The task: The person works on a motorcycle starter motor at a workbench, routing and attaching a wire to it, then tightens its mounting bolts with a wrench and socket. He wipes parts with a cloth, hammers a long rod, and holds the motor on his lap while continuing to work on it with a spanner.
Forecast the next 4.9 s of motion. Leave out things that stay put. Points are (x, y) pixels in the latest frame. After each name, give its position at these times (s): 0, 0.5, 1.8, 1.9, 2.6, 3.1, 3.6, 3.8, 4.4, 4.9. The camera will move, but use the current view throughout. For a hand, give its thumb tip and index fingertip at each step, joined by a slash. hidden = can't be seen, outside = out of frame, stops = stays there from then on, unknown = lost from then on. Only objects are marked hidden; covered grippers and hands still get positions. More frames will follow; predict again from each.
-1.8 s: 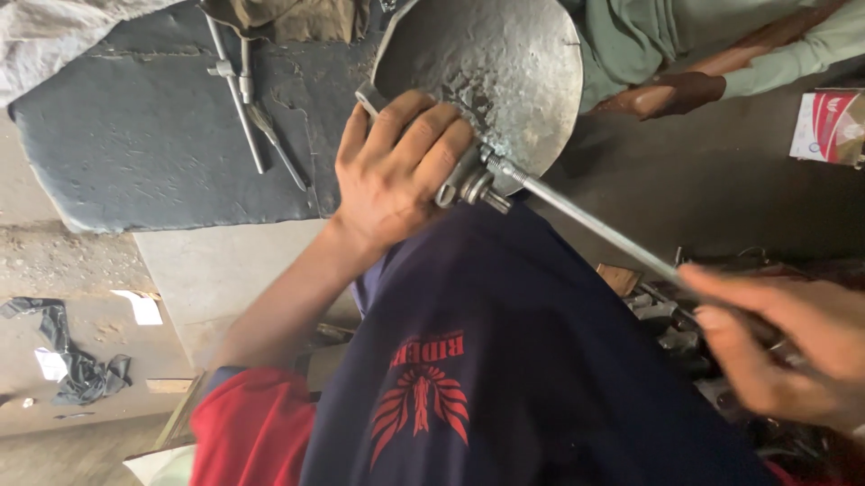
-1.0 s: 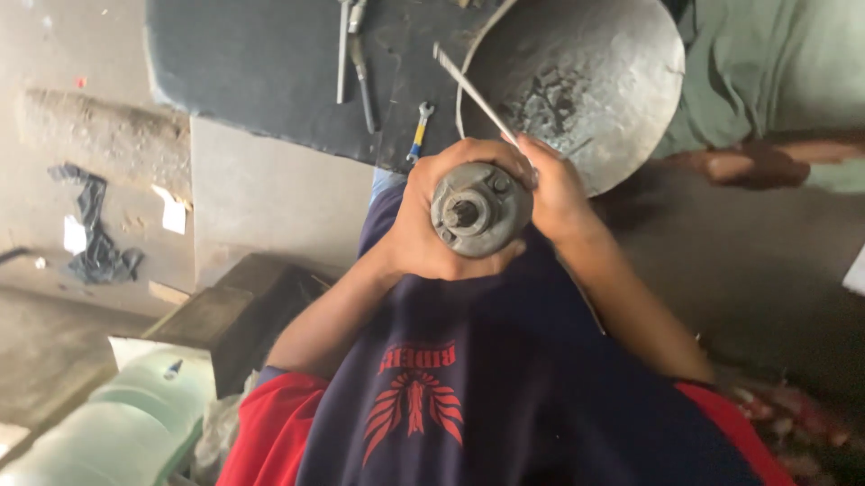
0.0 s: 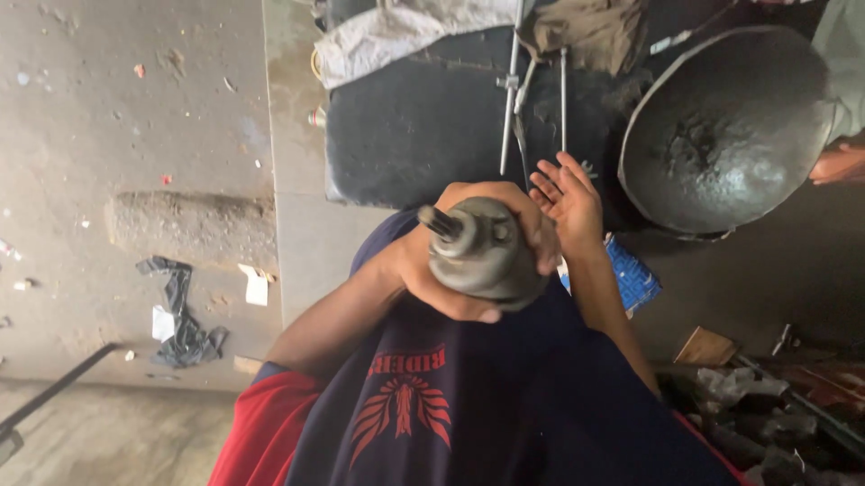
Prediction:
grey metal starter motor: (487, 251) (431, 118) (466, 31) (464, 31) (454, 34) (454, 33) (451, 39) (448, 38) (449, 33) (466, 79)
ring spanner with blue grip: hidden hidden hidden hidden hidden hidden hidden hidden outside (395, 85)
left hand: (486, 317)/(523, 249) (422, 162)/(405, 59) (337, 18)/(337, 19) (347, 19)/(348, 18) outside outside outside outside outside (369, 32)/(351, 43)
right hand: (569, 173)/(561, 162) (428, 151)/(422, 108) (457, 36)/(461, 34) (455, 36)/(460, 34) (443, 40)/(453, 38) (443, 39)/(452, 38) (442, 45)/(449, 40) (439, 44)/(445, 41) (446, 37)/(449, 35) (451, 87)/(455, 87)

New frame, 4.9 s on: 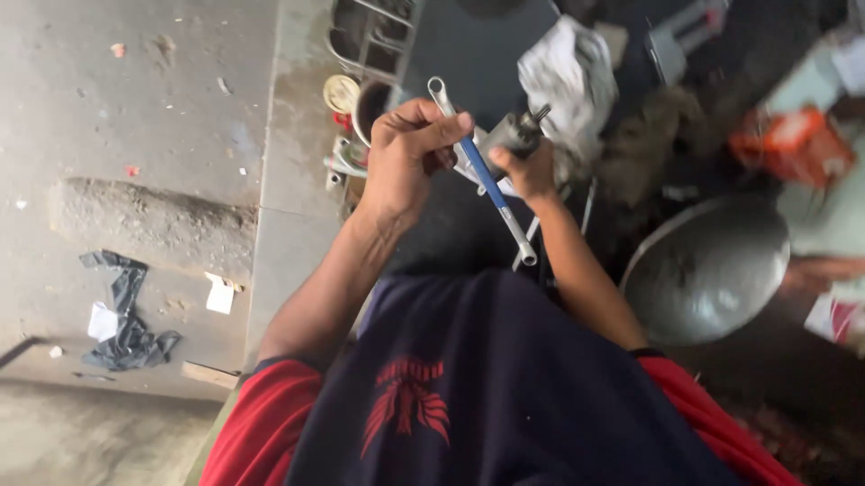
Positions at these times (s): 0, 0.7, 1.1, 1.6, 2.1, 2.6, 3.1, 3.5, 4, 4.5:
grey metal starter motor: (511, 140) (661, 286) (713, 285) (705, 247) (753, 245) (748, 242) (786, 296) (726, 287) (730, 296) (720, 301)
ring spanner with blue grip: (482, 173) (643, 284) (689, 324) (701, 278) (734, 288) (771, 292) (818, 333) (778, 353) (776, 360) (775, 367)
left hand: (462, 119)/(441, 127) (633, 257)/(641, 249) (705, 323)/(712, 314) (719, 252)/(711, 256) (754, 267)/(749, 262) (733, 265)/(721, 257) (789, 339)/(794, 263) (732, 310)/(752, 272) (729, 317)/(758, 284) (712, 320)/(746, 288)
right hand: (497, 148)/(497, 145) (627, 282)/(653, 273) (678, 282)/(704, 279) (710, 294)/(724, 284) (757, 278)/(776, 286) (808, 268)/(776, 249) (783, 329)/(822, 292) (792, 329)/(758, 337) (769, 326)/(746, 346) (758, 327)/(740, 352)

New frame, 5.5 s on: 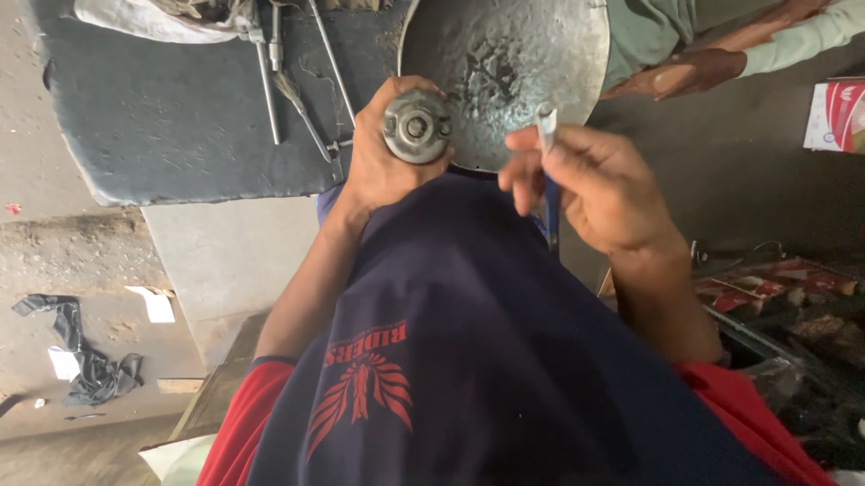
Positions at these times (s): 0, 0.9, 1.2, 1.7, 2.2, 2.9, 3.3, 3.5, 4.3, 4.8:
grey metal starter motor: (416, 126) (408, 120) (405, 124) (424, 126) (434, 130) (436, 145) (426, 141) (425, 157) (349, 222) (437, 279)
ring spanner with blue grip: (551, 189) (445, 81) (526, 80) (523, 185) (515, 189) (530, 196) (561, 153) (482, 139) (319, 88) (319, 88)
left hand: (450, 152)/(433, 92) (435, 147)/(417, 87) (441, 152)/(426, 89) (455, 153)/(440, 88) (457, 155)/(448, 91) (453, 177)/(458, 115) (445, 179)/(445, 111) (442, 187)/(434, 127) (381, 249)/(358, 196) (444, 316)/(458, 258)
right hand: (554, 145)/(515, 141) (474, 100)/(476, 108) (512, 122)/(518, 65) (506, 179)/(491, 190) (496, 173)/(487, 207) (502, 188)/(496, 217) (561, 151)/(536, 180) (475, 124)/(465, 131) (421, 184)/(420, 176) (428, 310)/(432, 309)

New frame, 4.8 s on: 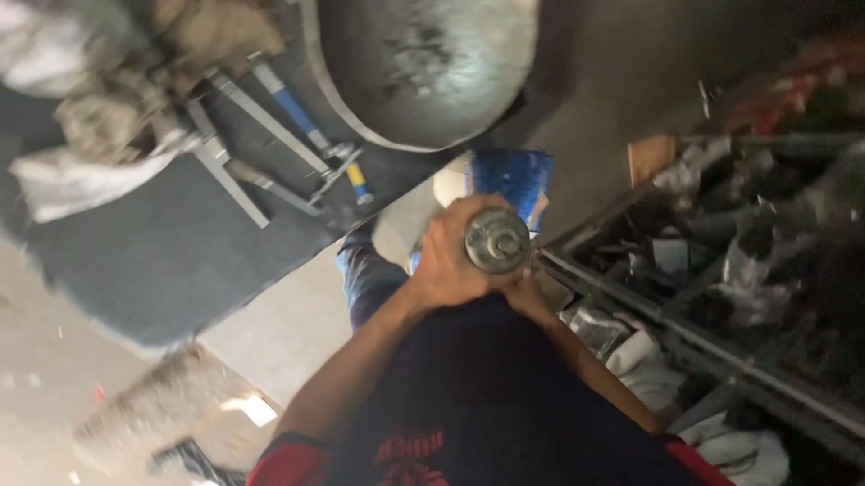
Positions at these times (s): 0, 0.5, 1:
grey metal starter motor: (496, 240) (548, 219) (547, 177)
left hand: (520, 273)/(507, 210) (551, 250)/(563, 211) (546, 199)/(561, 172)
right hand: (498, 281)/(501, 278) (467, 258)/(468, 254) (487, 215)/(483, 212)

